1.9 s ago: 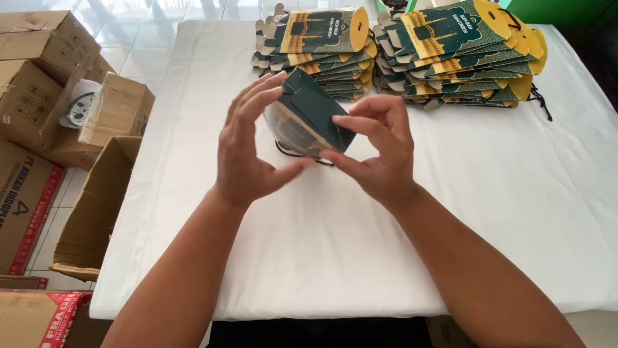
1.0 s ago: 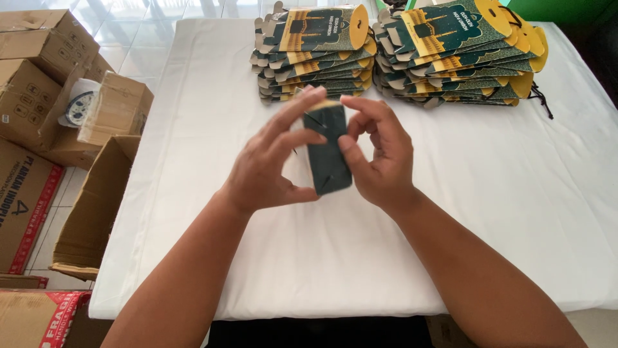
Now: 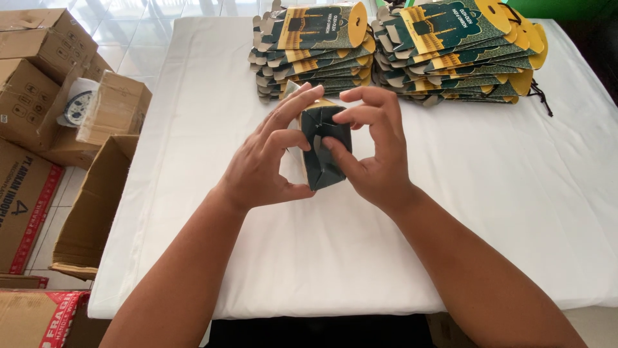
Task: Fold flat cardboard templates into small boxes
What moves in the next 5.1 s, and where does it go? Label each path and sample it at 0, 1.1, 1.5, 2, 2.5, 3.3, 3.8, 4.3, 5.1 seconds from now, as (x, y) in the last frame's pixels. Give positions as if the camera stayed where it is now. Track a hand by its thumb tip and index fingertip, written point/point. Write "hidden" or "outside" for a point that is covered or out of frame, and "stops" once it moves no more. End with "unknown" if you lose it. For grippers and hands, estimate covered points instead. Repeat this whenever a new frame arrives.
green and yellow cardboard gift box: (322, 141) (316, 138) (314, 146) (315, 146) (317, 100) (312, 126) (299, 114) (322, 131) (314, 124)
left hand: (326, 176)/(304, 146) (316, 160)/(297, 101) (323, 179)/(300, 127) (322, 172)/(297, 128) (292, 125)/(255, 89) (329, 166)/(290, 99) (317, 143)/(266, 89) (330, 158)/(297, 98) (334, 155)/(285, 86)
right hand: (330, 138)/(338, 121) (328, 152)/(336, 113) (329, 167)/(336, 108) (330, 160)/(334, 127) (344, 117)/(379, 74) (326, 164)/(336, 101) (348, 129)/(346, 92) (373, 124)/(366, 112) (339, 121)/(340, 95)

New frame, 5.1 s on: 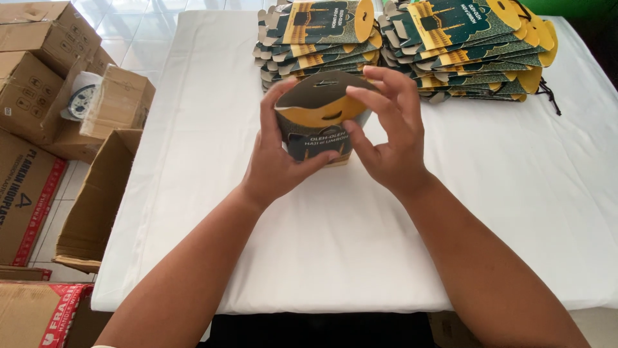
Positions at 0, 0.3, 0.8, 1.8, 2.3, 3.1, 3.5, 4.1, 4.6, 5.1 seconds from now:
green and yellow cardboard gift box: (322, 120) (326, 124) (324, 130) (323, 136) (322, 135) (329, 135) (331, 135) (228, 87) (73, 167) hidden
left hand: (342, 152)/(293, 80) (318, 134)/(309, 110) (308, 124)/(300, 117) (307, 125)/(297, 121) (304, 124)/(298, 124) (309, 122)/(317, 118) (311, 129)/(317, 121) (208, 123)/(201, 103) (5, 161)/outside (245, 99)/(234, 70)
right hand: (348, 117)/(349, 91) (343, 119)/(342, 95) (347, 123)/(355, 96) (347, 122)/(357, 109) (341, 123)/(359, 122) (358, 128)/(362, 100) (352, 126)/(372, 91) (329, 171)/(322, 145) (325, 170)/(318, 153) (326, 160)/(323, 151)

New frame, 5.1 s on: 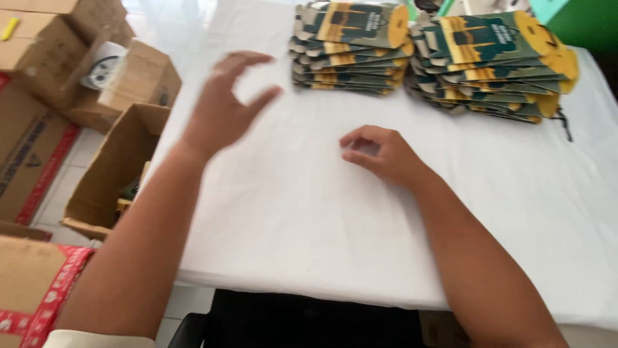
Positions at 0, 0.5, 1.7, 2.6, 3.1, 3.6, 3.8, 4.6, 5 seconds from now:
green and yellow cardboard gift box: (481, 39) (491, 30) (334, 84) (348, 118) (366, 115) (373, 125) (374, 126) (362, 110) (373, 107)
left hand: (278, 88)/(271, 60) (355, 151)/(350, 132) (311, 90)/(320, 92) (365, 161)/(321, 71) (368, 154)/(345, 85) (337, 136)/(350, 121) (336, 133)/(348, 125) (327, 100)/(340, 90) (360, 150)/(364, 120)
right hand: (345, 155)/(342, 146) (492, 58)/(500, 8) (356, 116)/(389, 75) (349, 151)/(343, 103) (374, 139)/(381, 113) (374, 138)/(381, 117) (380, 138)/(366, 127) (383, 146)/(392, 128) (363, 149)/(406, 106)

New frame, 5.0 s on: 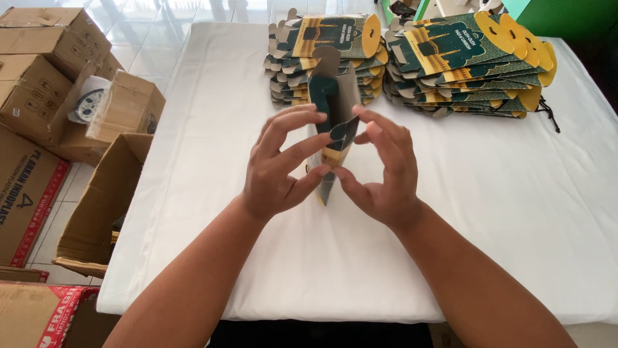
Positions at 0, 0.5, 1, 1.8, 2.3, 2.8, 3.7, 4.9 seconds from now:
green and yellow cardboard gift box: (333, 130) (338, 132) (342, 134) (334, 135) (344, 130) (331, 146) (331, 132) (347, 142)
left hand: (332, 170)/(334, 139) (334, 165)/(325, 124) (335, 171)/(334, 157) (298, 139)/(288, 88) (345, 177)/(338, 141) (328, 176)/(331, 153) (327, 149)/(304, 116) (334, 161)/(315, 155)
right hand: (336, 168)/(372, 124) (337, 166)/(344, 141) (337, 168)/(338, 155) (376, 138)/(381, 125) (353, 159)/(346, 152) (349, 172)/(372, 147) (341, 195)/(358, 149) (329, 163)/(344, 145)

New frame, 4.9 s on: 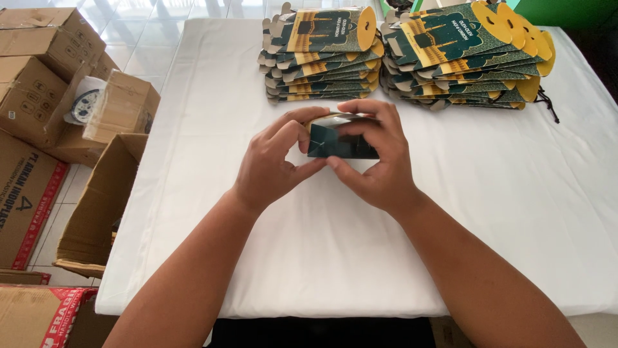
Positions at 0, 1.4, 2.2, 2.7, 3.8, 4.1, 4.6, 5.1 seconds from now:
green and yellow cardboard gift box: (342, 137) (335, 136) (324, 136) (311, 123) (324, 118) (336, 139) stops
left hand: (330, 157)/(310, 151) (326, 150)/(321, 128) (334, 163)/(329, 141) (329, 144)/(317, 135) (337, 188)/(314, 104) (339, 184)/(334, 147) (335, 184)/(328, 147) (331, 175)/(321, 143)
right hand: (324, 159)/(339, 141) (356, 147)/(336, 121) (334, 142)/(328, 124) (333, 146)/(326, 124) (338, 167)/(343, 121) (360, 143)/(364, 91) (356, 143)/(360, 117) (343, 142)/(354, 106)

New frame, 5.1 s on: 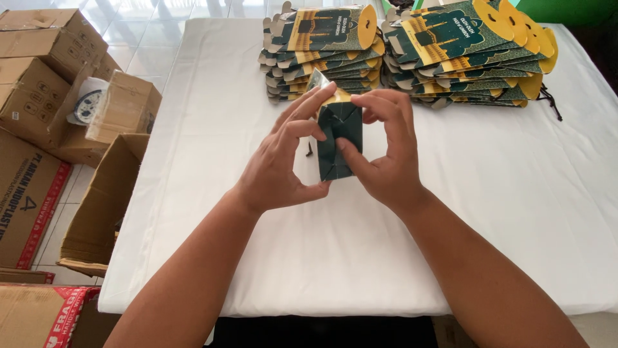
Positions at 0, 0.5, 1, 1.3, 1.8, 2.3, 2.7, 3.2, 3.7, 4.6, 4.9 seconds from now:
green and yellow cardboard gift box: (338, 133) (336, 129) (333, 136) (332, 140) (337, 137) (335, 81) (358, 103) (312, 126) (330, 148) (328, 132) (323, 131)
left hand: (332, 172)/(321, 140) (334, 163)/(298, 87) (333, 166)/(316, 124) (334, 171)/(318, 122) (345, 181)/(323, 125) (293, 120)/(266, 94) (319, 135)/(271, 76) (327, 154)/(289, 93) (332, 168)/(315, 108) (319, 143)/(311, 122) (311, 134)/(302, 118)
right hand: (343, 139)/(354, 103) (341, 152)/(366, 99) (340, 157)/(360, 97) (338, 163)/(353, 121) (346, 160)/(358, 127) (370, 102)/(436, 49) (384, 99)/(404, 72) (361, 118)/(352, 97) (355, 147)/(355, 137) (347, 136)/(346, 109) (355, 126)/(355, 102)

